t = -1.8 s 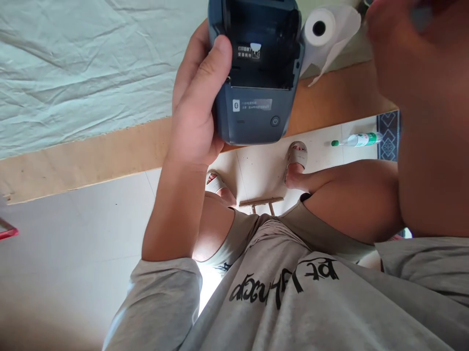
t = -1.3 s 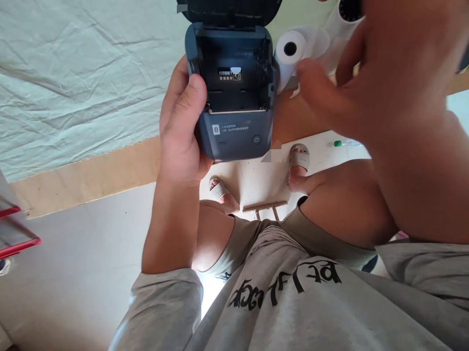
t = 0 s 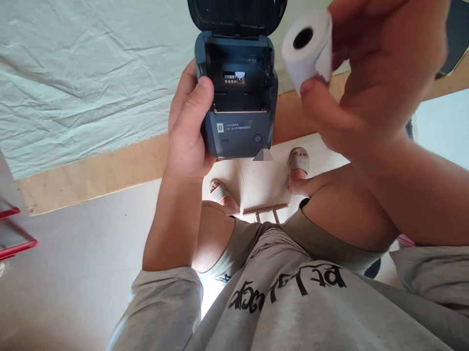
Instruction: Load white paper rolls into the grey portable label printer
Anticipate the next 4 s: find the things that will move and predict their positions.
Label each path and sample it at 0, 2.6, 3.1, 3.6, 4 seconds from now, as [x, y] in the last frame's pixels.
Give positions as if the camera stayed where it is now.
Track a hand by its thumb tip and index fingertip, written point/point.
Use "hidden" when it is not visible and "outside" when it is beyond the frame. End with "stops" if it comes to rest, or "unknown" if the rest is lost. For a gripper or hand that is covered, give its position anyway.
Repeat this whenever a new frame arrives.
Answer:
left hand: [201, 77]/[225, 59] [231, 107]/[218, 61] [232, 105]/[224, 62] [231, 102]/[224, 60] [226, 99]/[220, 62]

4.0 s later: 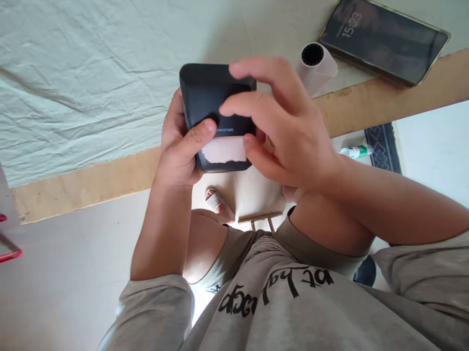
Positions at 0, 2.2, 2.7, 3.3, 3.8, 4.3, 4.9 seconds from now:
thin white paper roll with wide black core: [312, 67] [312, 67] [312, 67] [308, 70] [297, 89] [242, 84] [224, 120]
left hand: [213, 123]/[209, 91] [191, 108]/[204, 84] [193, 105]/[208, 79] [193, 105]/[207, 75] [191, 106]/[204, 75] [193, 106]/[207, 76] [212, 129]/[202, 75]

